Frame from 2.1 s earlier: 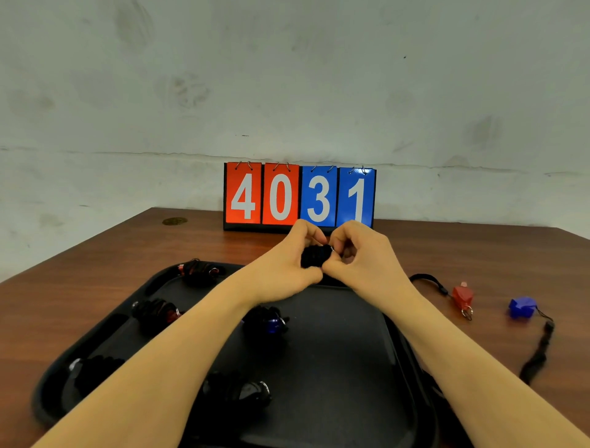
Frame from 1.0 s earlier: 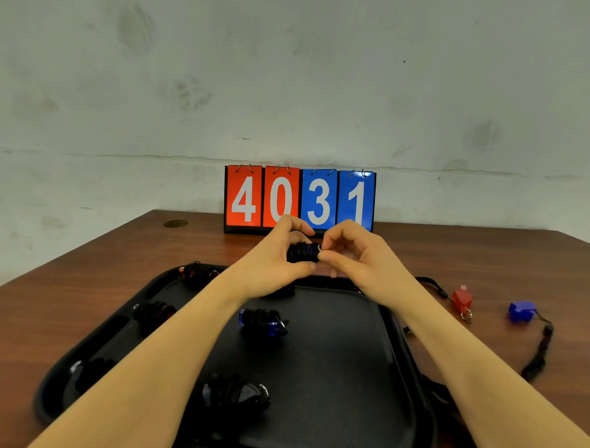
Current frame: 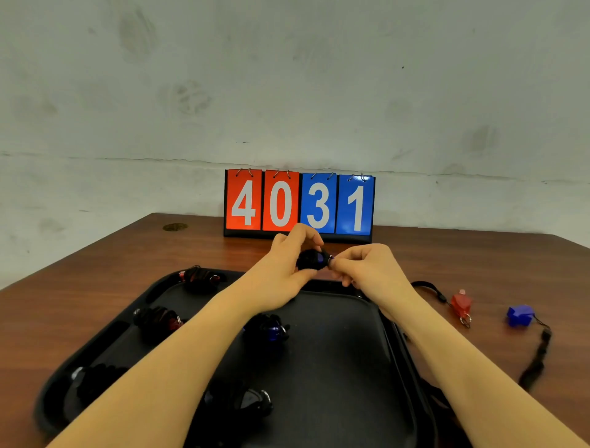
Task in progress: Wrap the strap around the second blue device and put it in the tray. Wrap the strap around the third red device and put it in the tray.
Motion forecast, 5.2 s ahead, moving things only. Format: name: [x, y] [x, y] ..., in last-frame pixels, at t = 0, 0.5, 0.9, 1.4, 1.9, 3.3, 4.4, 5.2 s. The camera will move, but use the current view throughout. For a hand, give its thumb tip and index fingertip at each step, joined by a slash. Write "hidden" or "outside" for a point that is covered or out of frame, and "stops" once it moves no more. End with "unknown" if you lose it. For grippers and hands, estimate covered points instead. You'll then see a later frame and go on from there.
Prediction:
blue whistle with black strap: [313, 260] [324, 259] [340, 283] [345, 290] stops
red whistle with black strap: [461, 304] [461, 304] [461, 304] [461, 304] [461, 304] [439, 307] [351, 251] [335, 201]
left hand: [317, 268]/[323, 242] [328, 265]/[331, 239] [338, 288]/[343, 270] [344, 296]/[347, 275] [358, 288]/[357, 262] [437, 312]/[434, 290] [343, 267]/[335, 256] [321, 211]/[324, 205]
right hand: [331, 258]/[328, 268] [340, 256]/[346, 264] [356, 287]/[360, 294] [355, 290]/[358, 283] [387, 286]/[377, 290] [465, 314]/[460, 309] [407, 263]/[389, 278] [369, 214]/[366, 211]

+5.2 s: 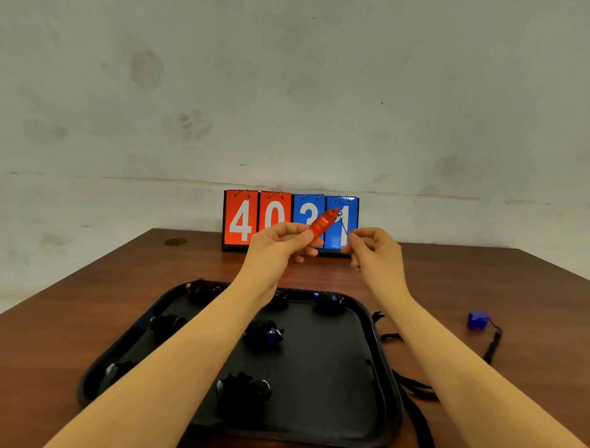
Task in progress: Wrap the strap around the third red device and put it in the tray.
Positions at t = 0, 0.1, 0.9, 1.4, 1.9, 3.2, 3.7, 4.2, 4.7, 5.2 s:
red whistle with black strap: [323, 224] [320, 217] [311, 255] [330, 278] [341, 268] [327, 266] [336, 264] [319, 246] [306, 245] [318, 260]
left hand: [310, 234]/[313, 229] [309, 225]/[312, 222] [311, 252]/[317, 242] [320, 270]/[320, 260] [323, 269]/[325, 258] [312, 264]/[316, 257] [317, 264]/[322, 256] [301, 250]/[306, 244] [291, 243]/[291, 237] [301, 254]/[304, 247]
right hand: [350, 234]/[349, 232] [343, 233]/[344, 237] [318, 253]/[315, 250] [326, 253]/[324, 249] [330, 253]/[329, 250] [330, 249]/[325, 249] [334, 251]/[328, 249] [313, 264]/[309, 266] [312, 260]/[306, 263] [330, 249]/[325, 249]

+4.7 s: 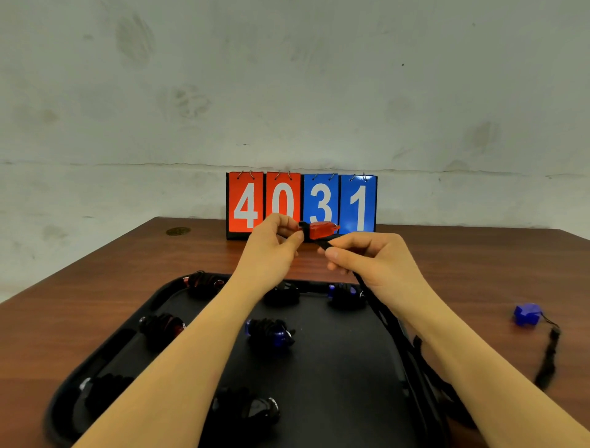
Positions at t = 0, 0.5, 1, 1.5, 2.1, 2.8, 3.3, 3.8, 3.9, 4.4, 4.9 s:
red whistle with black strap: [319, 230] [334, 247] [345, 258] [353, 247] [329, 230] [329, 240] [339, 242] [347, 254] [350, 254] [333, 232] [317, 235]
left hand: [301, 228]/[301, 222] [313, 241]/[317, 233] [325, 253]/[331, 246] [328, 248]/[333, 239] [308, 232]/[312, 225] [313, 237]/[316, 229] [325, 241]/[330, 236] [328, 249]/[336, 249] [330, 248]/[339, 248] [315, 230]/[323, 239] [300, 231]/[304, 235]
right hand: [326, 248]/[319, 251] [348, 235]/[342, 234] [350, 234]/[348, 231] [352, 235]/[348, 235] [326, 255]/[319, 258] [348, 236]/[341, 230] [353, 231]/[346, 226] [350, 238]/[348, 238] [352, 238]/[348, 240] [332, 249]/[325, 256] [334, 249]/[326, 248]

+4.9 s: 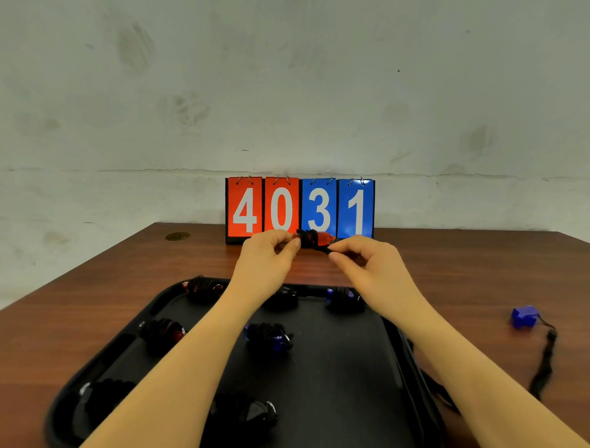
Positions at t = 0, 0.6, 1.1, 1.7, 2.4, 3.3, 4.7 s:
red whistle with black strap: [314, 239] [330, 245] [331, 248] [334, 259] [329, 240] [322, 251] [317, 252]
left hand: [298, 235]/[302, 239] [315, 243]/[322, 240] [312, 245]/[323, 235] [323, 256]/[331, 246] [317, 242]/[317, 237] [325, 258]/[324, 240] [324, 255]/[324, 250]
right hand: [331, 253]/[323, 251] [347, 238]/[340, 232] [344, 240]/[340, 235] [340, 245]/[335, 242] [343, 243]/[335, 240] [335, 249]/[343, 245] [328, 252]/[326, 243]

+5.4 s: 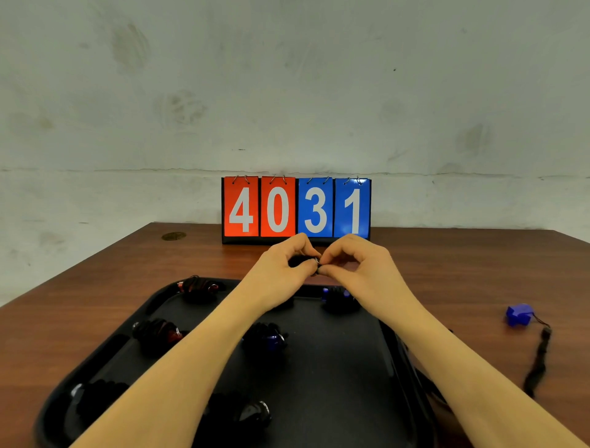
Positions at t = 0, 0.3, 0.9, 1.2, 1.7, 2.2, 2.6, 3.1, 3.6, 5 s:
red whistle with black strap: [305, 264] [308, 267] [316, 266] [312, 263] [312, 266] [316, 270] [311, 262] [308, 266] [311, 249] [353, 347]
left hand: [319, 258]/[321, 260] [321, 260]/[327, 264] [320, 253]/[329, 254] [316, 249]/[325, 250] [315, 254]/[323, 257] [319, 256]/[326, 259] [313, 248]/[319, 253] [311, 248]/[319, 252] [316, 244]/[318, 229] [349, 353]/[346, 317]
right hand: [319, 267]/[318, 261] [319, 273]/[321, 267] [325, 265]/[328, 263] [323, 261]/[323, 258] [325, 267]/[321, 261] [325, 271]/[328, 266] [323, 261]/[322, 258] [321, 262]/[315, 255] [327, 251]/[324, 248] [376, 349]/[367, 345]

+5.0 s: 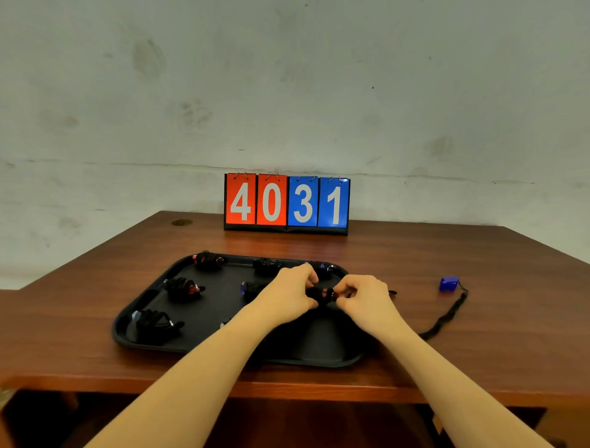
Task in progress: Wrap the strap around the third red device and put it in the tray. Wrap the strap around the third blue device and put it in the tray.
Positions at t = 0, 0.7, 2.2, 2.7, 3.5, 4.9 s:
blue whistle with black strap: [449, 284] [449, 284] [413, 297] [361, 291] [305, 235] [304, 236]
left hand: [319, 301]/[319, 278] [336, 288]/[336, 261] [378, 296]/[378, 296] [371, 267]/[361, 244] [302, 231]/[312, 214] [293, 230]/[295, 223]
right hand: [338, 299]/[331, 295] [356, 288]/[347, 283] [412, 254]/[405, 249] [374, 220]/[367, 208] [345, 231]/[347, 235] [346, 220]/[343, 214]

